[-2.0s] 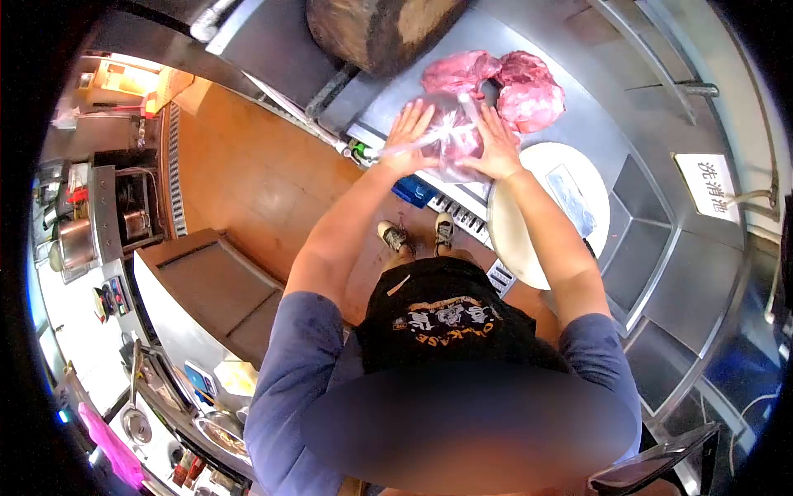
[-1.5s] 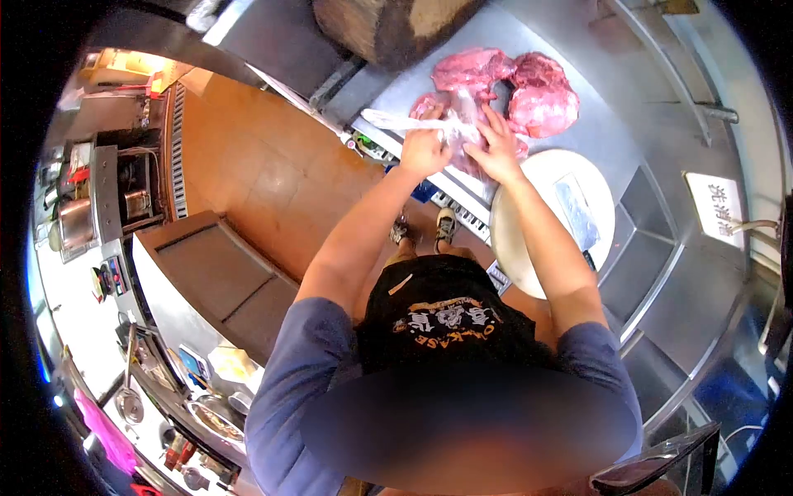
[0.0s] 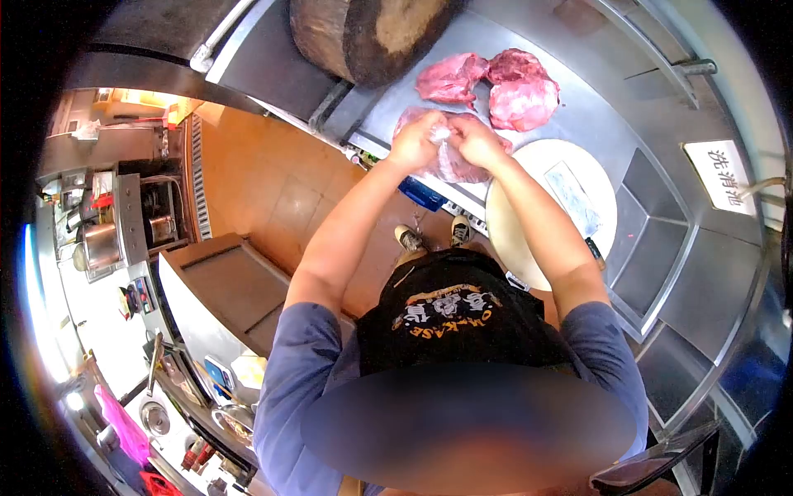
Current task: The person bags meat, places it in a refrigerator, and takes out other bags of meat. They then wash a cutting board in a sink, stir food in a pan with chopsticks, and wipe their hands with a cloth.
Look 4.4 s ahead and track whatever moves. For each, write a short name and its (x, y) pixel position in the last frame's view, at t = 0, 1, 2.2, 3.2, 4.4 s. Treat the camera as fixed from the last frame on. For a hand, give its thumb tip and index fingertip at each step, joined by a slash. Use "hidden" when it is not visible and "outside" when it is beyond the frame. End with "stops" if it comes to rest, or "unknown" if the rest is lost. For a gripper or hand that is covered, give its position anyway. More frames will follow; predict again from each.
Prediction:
clear bag of raw meat: (451, 146) (449, 149) (211, 353) (215, 333) (215, 333)
flat slab of raw meat: (523, 103) (523, 103) (523, 103) (535, 91) (547, 98)
two-lobed dark red piece of meat: (515, 67) (515, 67) (515, 67) (515, 67) (547, 57)
left hand: (442, 138)/(444, 126) (459, 169)/(458, 150) (219, 348)/(217, 352) (335, 236)/(325, 227) (549, 103)/(531, 83)
right hand: (449, 138)/(446, 130) (499, 150)/(497, 136) (452, 266)/(452, 254) (500, 91)/(522, 59) (560, 105)/(566, 83)

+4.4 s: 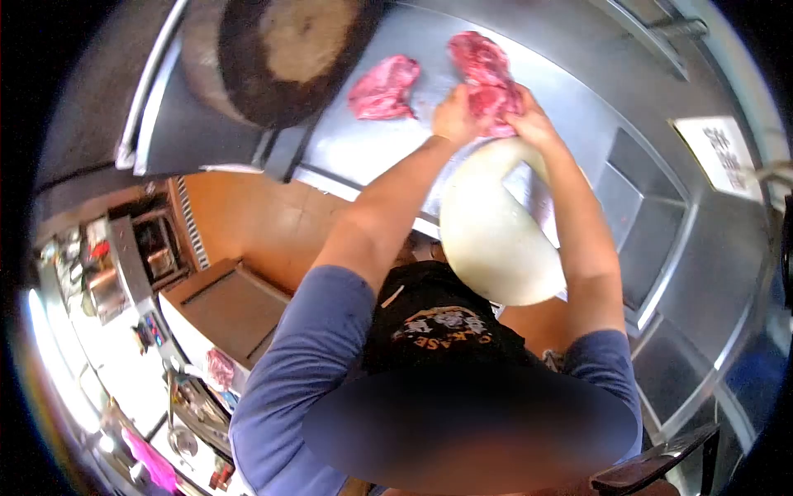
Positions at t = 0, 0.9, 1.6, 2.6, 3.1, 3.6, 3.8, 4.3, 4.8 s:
rounded chunk of raw meat: (384, 88) (376, 103) (371, 111) (371, 111) (371, 111) (367, 119) (363, 129) (376, 105) (376, 105)
flat slab of raw meat: (494, 102) (492, 111) (487, 111) (475, 111) (522, 95) (407, 65) (312, 129) (359, 182) (356, 222)
two-lobed dark red piece of meat: (478, 60) (469, 63) (465, 64) (447, 72) (447, 83) (448, 111) stops
left hand: (490, 114)/(467, 93) (383, 89)/(365, 88) (468, 100)/(422, 78) (466, 107)/(442, 96) (461, 122)/(441, 100) (382, 151)/(361, 146) (382, 170)/(366, 160) (367, 199)/(362, 186) (369, 355)/(365, 353)
right hand: (506, 113)/(514, 82) (505, 114)/(506, 83) (500, 116)/(505, 84) (490, 116)/(487, 89) (550, 100)/(547, 79) (463, 43)/(459, 9) (380, 92)/(361, 67) (407, 186)/(402, 170) (456, 305)/(457, 299)

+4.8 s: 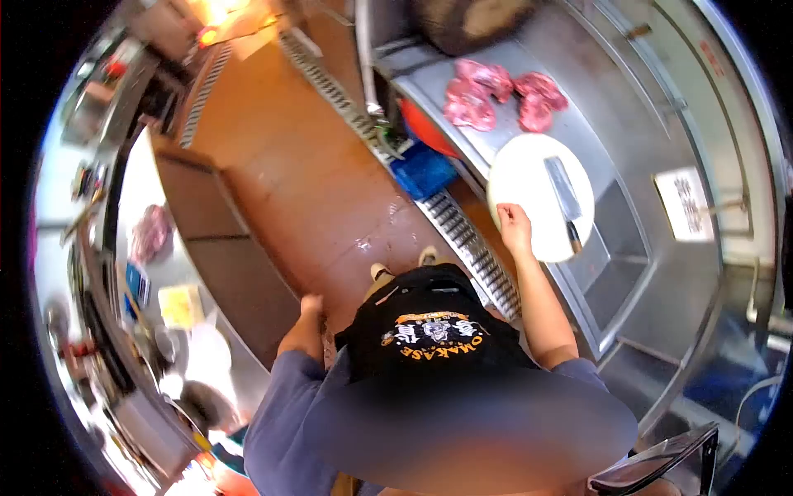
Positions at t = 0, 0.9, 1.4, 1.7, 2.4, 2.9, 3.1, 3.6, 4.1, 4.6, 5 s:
clear plastic bag: hidden hidden hidden hidden hidden hidden hidden hidden hidden outside (280, 452)
left hand: (324, 301)/(319, 298) outside unknown
right hand: (502, 210)/(502, 209) (324, 354)/(325, 348) (363, 371)/(365, 370) (379, 381)/(381, 379) (371, 403)/(371, 397) (404, 370)/(405, 370) (395, 381)/(396, 381) (358, 398)/(358, 395) (334, 427)/(332, 418) outside (304, 451)/(306, 441)

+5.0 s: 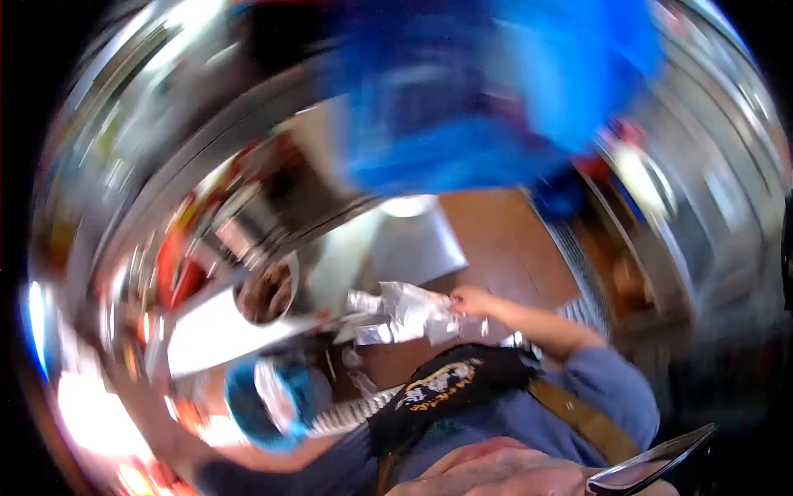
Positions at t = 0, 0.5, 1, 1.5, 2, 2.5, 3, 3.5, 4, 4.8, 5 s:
clear plastic bag: (406, 312) (495, 296) (533, 261) (638, 250) (672, 209) (659, 179) (649, 156) (589, 118) (567, 121) (583, 109) (579, 112)
clear plastic bag: hidden hidden (388, 292) (606, 163) (631, 176) stops
left hand: (106, 283)/(103, 273) (94, 302)/(92, 296) (434, 302)/(429, 304) (641, 179)/(634, 178) (659, 173)/(652, 177) (662, 176)/(666, 175) (644, 156)/(649, 144) (593, 128)/(601, 116) (568, 124)/(567, 125) (569, 107)/(569, 110) (564, 102)/(567, 103)
right hand: (448, 309)/(453, 303) (501, 298)/(506, 296) (548, 260)/(546, 260) (642, 261)/(646, 254) (671, 214)/(678, 213) (665, 187)/(668, 181) (656, 164)/(657, 161) (601, 128)/(600, 131) (570, 125)/(575, 127) (603, 104)/(601, 102) (609, 112)/(612, 108)

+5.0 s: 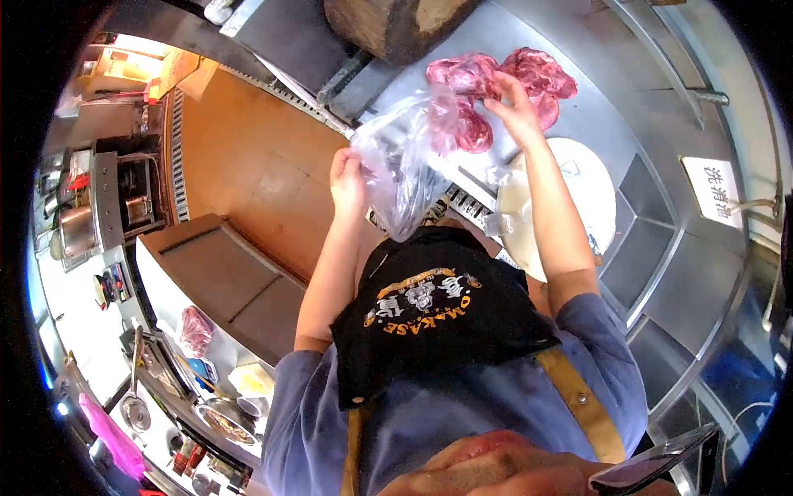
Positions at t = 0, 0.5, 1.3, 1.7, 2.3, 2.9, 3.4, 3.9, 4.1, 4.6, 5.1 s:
rounded chunk of raw meat: (463, 73) (457, 76) (497, 94) (414, 84) (403, 102) (399, 103) (405, 104) (396, 103) (394, 105) (389, 110) (421, 102)
flat slab of raw meat: (463, 128) (463, 128) (463, 128) (463, 128) (463, 128) (463, 128) (471, 107) (539, 74) (422, 84) (414, 99) (445, 93)
clear plastic bag: (404, 159) (383, 142) (409, 112) (428, 99) (428, 112) (411, 108) (420, 105) (409, 101) (413, 95) (420, 96) (447, 91)
left hand: (359, 155)/(365, 153) (340, 141)/(355, 138) (371, 106)/(386, 100) (385, 79)/(399, 75) (405, 126)/(351, 94) (364, 121)/(359, 122) (364, 111)/(369, 117) (358, 92)/(369, 84) (340, 84)/(346, 67) (347, 37)/(360, 33) (419, 58)/(418, 26)
right hand: (488, 103)/(493, 74) (476, 87)/(454, 58) (517, 106)/(505, 80) (430, 105)/(432, 78) (508, 121)/(511, 113) (477, 121)/(479, 116) (480, 114)/(477, 106) (543, 112)/(553, 70) (430, 111)/(452, 69) (547, 90)/(567, 89) (552, 99)/(553, 87)

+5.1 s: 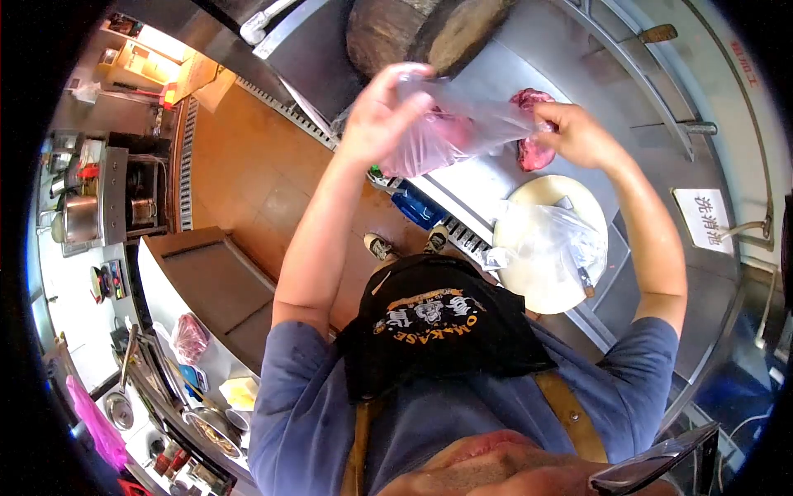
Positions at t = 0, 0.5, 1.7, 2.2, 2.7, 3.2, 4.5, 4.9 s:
clear plastic bag: (451, 130) (446, 135) (427, 138) (425, 134) (432, 137) (441, 145) (425, 156) (415, 166)
left hand: (428, 100)/(429, 71) (459, 90)/(463, 107) (419, 173)/(390, 135) (421, 151)/(414, 135) (415, 130)/(420, 129) (425, 125)/(420, 120) (437, 134)/(440, 123) (427, 155)/(428, 140)
right hand: (544, 138)/(545, 127) (480, 90)/(461, 78) (459, 146)/(464, 103) (439, 141)/(440, 124) (435, 83)/(433, 87) (487, 116)/(483, 116) (443, 141)/(435, 119) (447, 138)/(446, 137)

